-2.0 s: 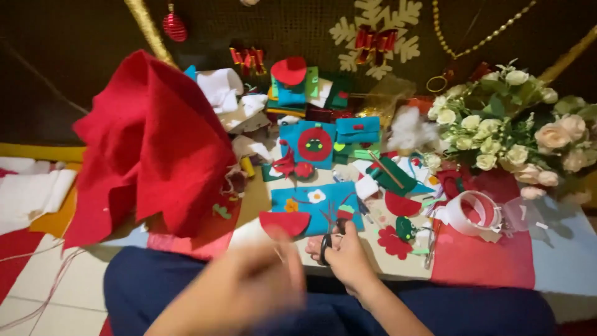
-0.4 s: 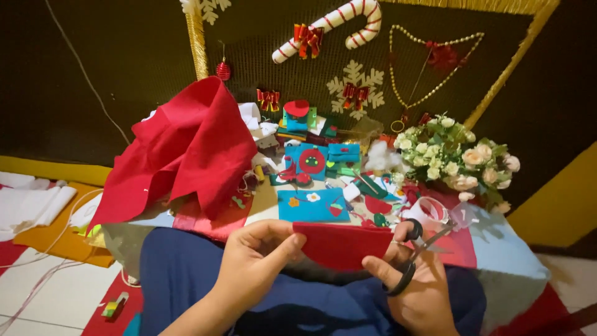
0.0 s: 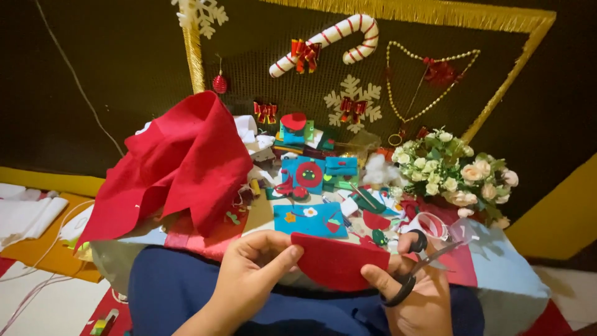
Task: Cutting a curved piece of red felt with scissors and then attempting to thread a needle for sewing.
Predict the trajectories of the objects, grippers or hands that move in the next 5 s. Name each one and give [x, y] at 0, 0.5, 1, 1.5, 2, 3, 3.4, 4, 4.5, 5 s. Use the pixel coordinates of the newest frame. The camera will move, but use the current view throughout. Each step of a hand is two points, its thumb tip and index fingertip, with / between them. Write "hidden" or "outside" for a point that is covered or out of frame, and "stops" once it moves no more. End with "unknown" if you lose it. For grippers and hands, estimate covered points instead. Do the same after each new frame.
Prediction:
red felt semicircle: [340, 262] [339, 264] [337, 267] [339, 268] [337, 261] [335, 269] [324, 294] [338, 284] [343, 285] [344, 272]
black-handled scissors: [418, 265] [419, 267] [424, 265] [428, 264] [411, 267] [413, 265] [390, 278] [408, 272] [409, 268] [406, 277]
left hand: [295, 253]/[297, 251] [296, 258]/[298, 254] [296, 253]/[296, 252] [299, 255]/[298, 251] [312, 270]/[316, 255] [296, 261]/[295, 213] [327, 269]/[336, 259] [266, 208]/[254, 172] [345, 271]/[344, 267] [339, 261]/[335, 265]
right hand: [370, 271]/[401, 250] [371, 275]/[402, 253] [384, 267]/[396, 254] [384, 265]/[407, 248] [366, 277]/[396, 249] [363, 283]/[390, 257] [350, 303]/[373, 266] [365, 291]/[390, 260] [368, 287]/[388, 259] [362, 299]/[389, 266]

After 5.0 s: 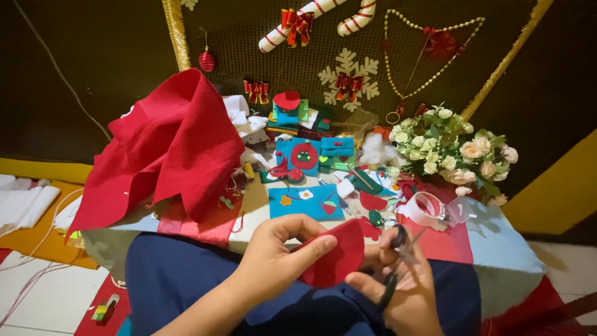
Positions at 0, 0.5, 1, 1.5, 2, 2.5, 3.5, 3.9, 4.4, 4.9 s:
red felt semicircle: [335, 256] [337, 264] [332, 258] [340, 260] [340, 255] [341, 252] [347, 242] [348, 238] [347, 238] [340, 241]
black-handled scissors: [399, 259] [411, 258] [381, 277] [406, 264] [403, 259] [407, 260] [406, 250] [405, 250] [397, 253] [376, 272]
left hand: [329, 245]/[325, 249] [329, 269]/[354, 266] [329, 263]/[343, 248] [329, 275]/[338, 239] [328, 259]/[334, 225] [313, 250]/[285, 231] [322, 260]/[336, 226] [327, 274]/[343, 223] [333, 282]/[351, 226] [326, 279]/[340, 223]
right hand: [354, 282]/[382, 247] [366, 278]/[391, 246] [345, 306]/[362, 274] [350, 284]/[381, 247] [353, 278]/[384, 246] [353, 275]/[389, 246] [361, 264]/[387, 239] [361, 262]/[383, 235] [351, 272]/[375, 241] [351, 298]/[353, 263]

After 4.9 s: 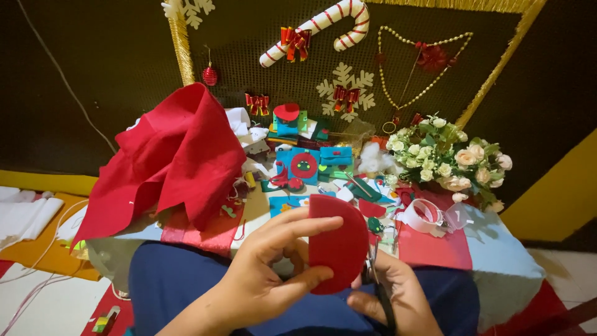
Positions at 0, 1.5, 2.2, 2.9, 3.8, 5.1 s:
red felt semicircle: [337, 244] [335, 247] [342, 269] [366, 291] [372, 293] [328, 265]
black-handled scissors: [373, 275] [377, 268] [381, 278] [449, 296] [435, 283] [367, 279]
left hand: [324, 280]/[336, 226] [324, 282]/[332, 228] [327, 303]/[333, 242] [344, 299]/[382, 296] [343, 320]/[351, 315] [326, 271]/[338, 238]
right hand: [350, 301]/[351, 267] [352, 299]/[378, 294] [351, 321]/[382, 302] [397, 302]/[420, 259] [381, 296]/[405, 262] [345, 322]/[376, 309]

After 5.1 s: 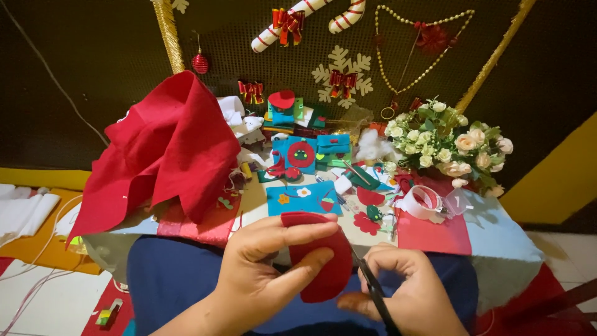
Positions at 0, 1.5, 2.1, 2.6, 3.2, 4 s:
red felt semicircle: [322, 257] [327, 262] [326, 264] [328, 268] [328, 276] [328, 279]
black-handled scissors: [365, 269] [368, 265] [371, 267] [377, 265] [372, 269] [371, 267]
left hand: [321, 263]/[332, 229] [326, 271]/[338, 254] [325, 272]/[339, 256] [328, 276]/[344, 261] [331, 286]/[347, 270] [334, 295]/[346, 271]
right hand: [343, 312]/[373, 299] [352, 311]/[389, 285] [353, 308]/[400, 288] [363, 312]/[402, 288] [360, 311]/[404, 291] [360, 311]/[397, 288]

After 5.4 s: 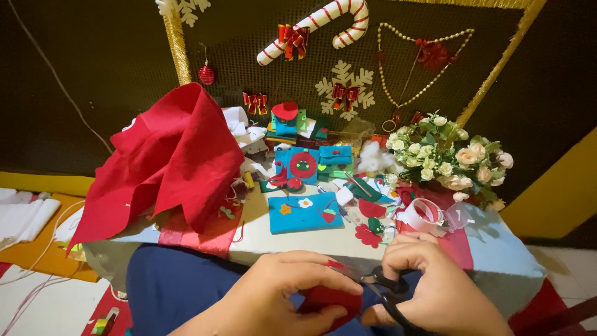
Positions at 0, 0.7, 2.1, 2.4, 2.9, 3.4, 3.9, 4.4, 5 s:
red felt semicircle: [333, 297] [333, 298] [330, 242] [330, 241] [321, 226] [308, 230] [331, 254] [330, 263] [325, 268]
black-handled scissors: [374, 283] [375, 286] [399, 266] [403, 265] [400, 270] [368, 272] [432, 292] [423, 306] [383, 278]
left hand: [333, 319]/[353, 293] [334, 317]/[354, 294] [317, 264]/[318, 198] [317, 262]/[314, 195] [319, 264]/[320, 209] [314, 273]/[298, 214] [330, 288]/[325, 243] [326, 304]/[342, 256] [331, 286]/[337, 257]
right hand: [367, 326]/[403, 297] [368, 329]/[405, 307] [349, 296]/[375, 254] [352, 293]/[379, 255] [355, 295]/[367, 257] [340, 322]/[347, 254] [359, 305]/[400, 265] [360, 300]/[410, 268] [366, 297]/[385, 290]

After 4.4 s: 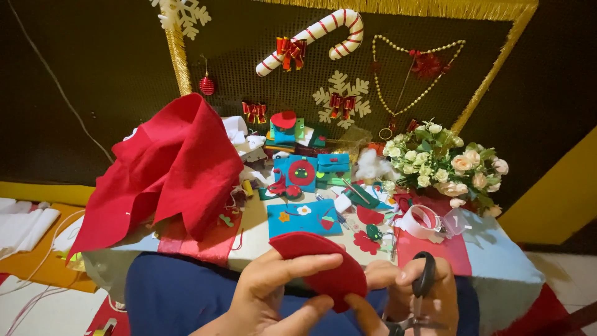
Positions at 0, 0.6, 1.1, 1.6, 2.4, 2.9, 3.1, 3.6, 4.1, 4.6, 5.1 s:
red felt semicircle: [326, 271] [322, 276] [322, 277] [322, 277] [324, 278] [324, 277] [325, 278] [327, 278] [327, 278] [322, 264] [321, 254]
black-handled scissors: [418, 313] [380, 285] [368, 284] [369, 282] [372, 283] [373, 282] [380, 283] [374, 282] [378, 281] [393, 274] [391, 280]
left hand: [323, 311]/[338, 264] [327, 293]/[333, 265] [329, 295]/[338, 273] [328, 296]/[338, 273] [329, 298]/[343, 282] [327, 297]/[342, 283] [328, 297]/[345, 285] [328, 300]/[346, 287] [329, 301]/[348, 285] [325, 286]/[333, 241] [323, 276]/[318, 220]
right hand: [356, 307]/[405, 275] [364, 305]/[382, 297] [364, 305]/[386, 297] [365, 300]/[395, 300] [367, 302]/[394, 293] [366, 303]/[402, 297] [372, 299]/[409, 294] [364, 302]/[403, 293] [370, 301]/[408, 292] [348, 305]/[376, 261] [343, 301]/[374, 267]

